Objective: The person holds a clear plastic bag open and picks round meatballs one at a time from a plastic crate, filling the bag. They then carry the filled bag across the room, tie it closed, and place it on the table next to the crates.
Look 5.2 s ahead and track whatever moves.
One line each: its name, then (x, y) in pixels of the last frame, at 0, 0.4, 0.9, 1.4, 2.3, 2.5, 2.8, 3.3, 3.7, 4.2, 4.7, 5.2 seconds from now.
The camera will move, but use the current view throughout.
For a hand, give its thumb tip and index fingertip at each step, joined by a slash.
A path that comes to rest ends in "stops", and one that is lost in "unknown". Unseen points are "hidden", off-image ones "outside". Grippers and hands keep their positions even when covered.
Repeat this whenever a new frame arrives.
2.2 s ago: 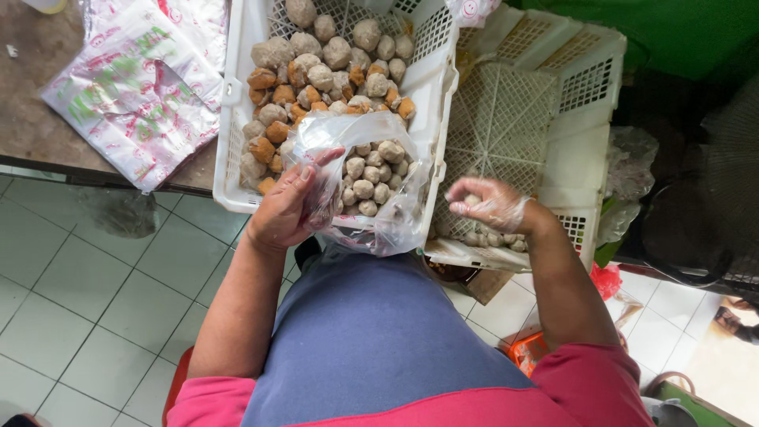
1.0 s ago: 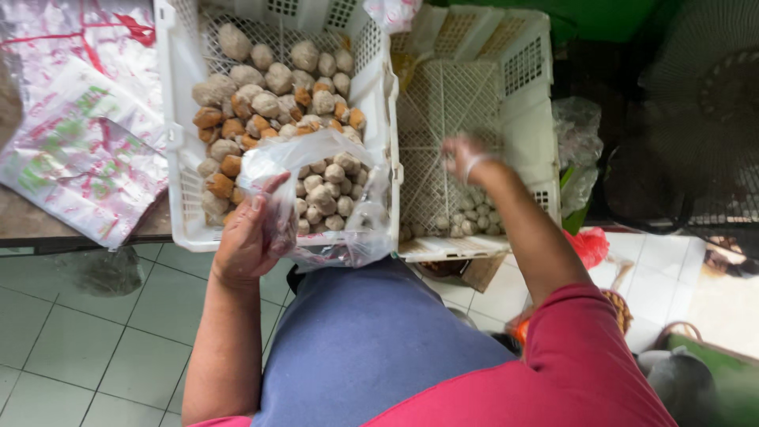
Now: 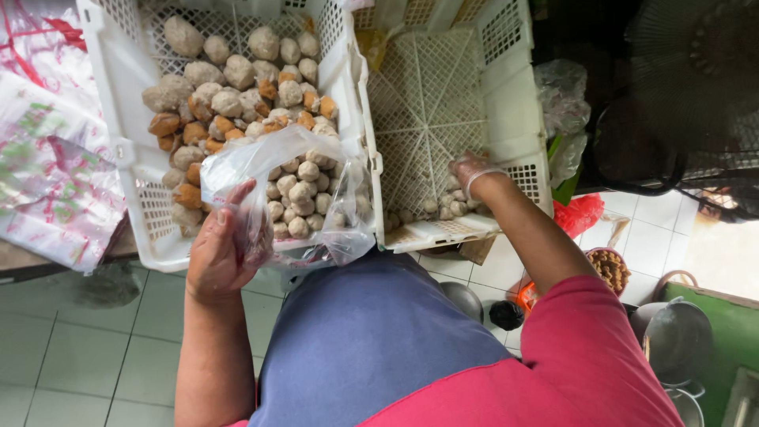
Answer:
small round meatball: hidden hidden hidden hidden hidden (425, 172) (338, 182) hidden hidden hidden hidden hidden
left hand: (221, 210)/(253, 183) (223, 204)/(256, 177) (218, 209)/(252, 181) (226, 198)/(259, 169) (210, 201)/(238, 174) (219, 200)/(249, 172) (216, 205)/(247, 175) (205, 215)/(238, 187) (202, 213)/(236, 185) (202, 219)/(234, 191) (216, 207)/(249, 179) (201, 222)/(233, 194)
right hand: (469, 183)/(454, 169) (400, 189)/(390, 171) (452, 177)/(448, 164) (450, 174)/(444, 162) (438, 200)/(421, 193) (416, 183)/(412, 174) (368, 191)/(352, 163) (462, 208)/(451, 196) (379, 192)/(361, 172) (457, 205)/(449, 194) (408, 193)/(401, 181) (474, 147)/(470, 131)

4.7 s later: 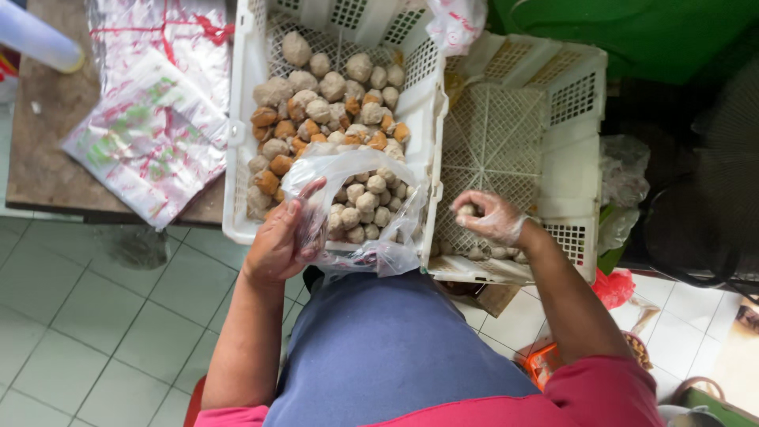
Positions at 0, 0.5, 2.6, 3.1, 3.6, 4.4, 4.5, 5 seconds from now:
clear plastic bag of meatballs: (359, 208) (352, 214) (374, 190) (352, 193) (364, 208) stops
left hand: (292, 201)/(322, 183) (275, 211)/(305, 193) (312, 154)/(318, 155) (307, 183)/(309, 134) (312, 214)/(318, 161) (303, 203)/(309, 158) (301, 204)/(305, 160) (307, 195)/(312, 153)
right hand: (456, 229)/(451, 217) (525, 201)/(523, 185) (515, 225)/(527, 211) (424, 186)/(413, 156) (510, 230)/(507, 221) (528, 226)/(533, 208) (540, 241)/(537, 228) (524, 228)/(511, 223)

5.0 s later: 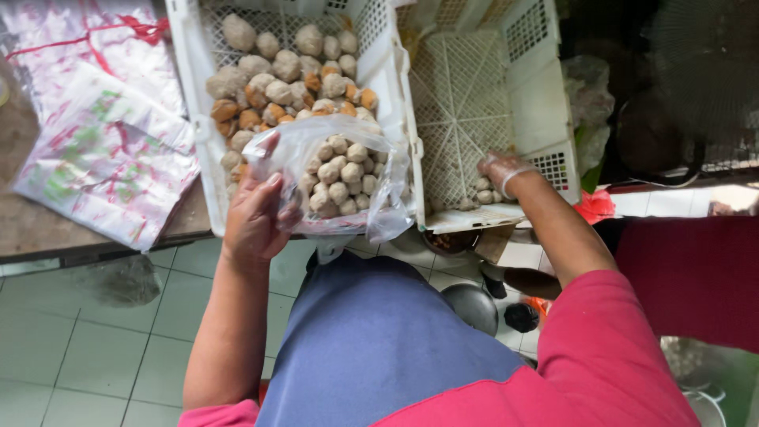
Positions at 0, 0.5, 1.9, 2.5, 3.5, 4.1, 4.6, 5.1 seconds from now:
left hand: (280, 181)/(273, 138) (276, 182)/(279, 144) (267, 192)/(275, 157) (270, 184)/(279, 148) (274, 183)/(286, 148) (268, 191)/(278, 154) (261, 198)/(271, 162) (252, 166)/(270, 139)
right hand: (498, 172)/(485, 169) (387, 186)/(373, 159) (483, 191)/(487, 177) (404, 189)/(389, 171) (458, 175)/(458, 167) (485, 166)/(486, 160) (477, 201)/(478, 195) (357, 177)/(367, 131)

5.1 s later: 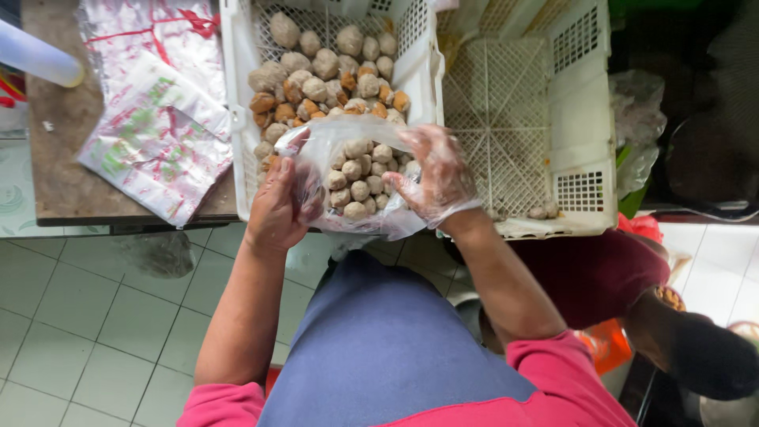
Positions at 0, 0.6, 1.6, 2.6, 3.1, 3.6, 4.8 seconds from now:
clear plastic bag of meatballs: (356, 178) (359, 153) (350, 126) (338, 278) (357, 353) (382, 317) (266, 332)
left hand: (286, 158)/(305, 134) (293, 146)/(297, 143) (326, 98)/(325, 109) outside (356, 356)/(351, 361) (368, 354)/(370, 350) outside
right hand: (385, 178)/(398, 134) (494, 144)/(484, 142) (344, 164)/(351, 115) outside (385, 287)/(382, 286) (391, 234)/(394, 232) (216, 414)/(215, 397)

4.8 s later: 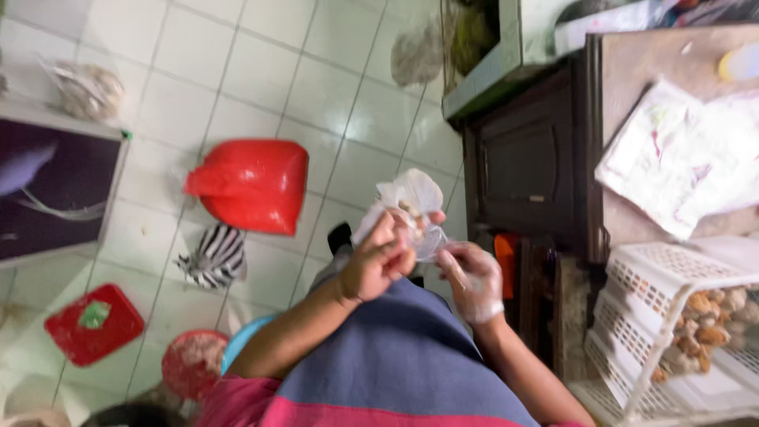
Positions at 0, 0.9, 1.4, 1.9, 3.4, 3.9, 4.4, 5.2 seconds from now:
clear plastic bag of meatballs: (406, 213) (364, 149) (409, 90) (414, 139) (422, 103) stops
left hand: (401, 239)/(407, 230) (358, 106)/(361, 116) (426, 63)/(417, 82) (402, 93)/(391, 107) unknown
right hand: (441, 248)/(449, 240) (391, 119)/(384, 132) (443, 57)/(425, 74) (446, 86)/(442, 100) (457, 285)/(457, 286) (458, 343)/(458, 342) outside outside

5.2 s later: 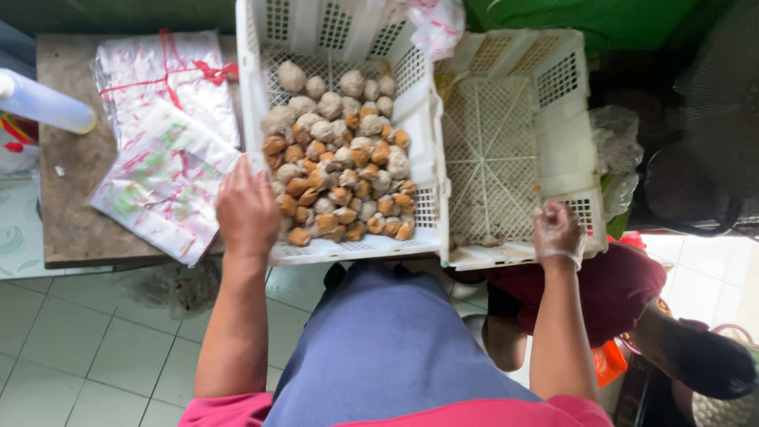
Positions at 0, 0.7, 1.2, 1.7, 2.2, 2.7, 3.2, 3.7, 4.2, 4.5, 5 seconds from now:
left hand: (262, 171)/(243, 155) (274, 170)/(259, 156) (259, 174)/(250, 161) (269, 168)/(260, 160) (273, 165)/(265, 158) (268, 171)/(258, 162) (267, 172)/(256, 163) (270, 172)/(257, 160) stops
right hand: (533, 211)/(546, 204) (346, 188)/(349, 151) (310, 197)/(294, 150) (368, 230)/(345, 200) (320, 91)/(324, 57) (288, 88)/(289, 73) (307, 150)/(289, 130) (289, 160)/(275, 125) (282, 161)/(282, 133) (316, 173)/(304, 156) (307, 173)/(290, 168)

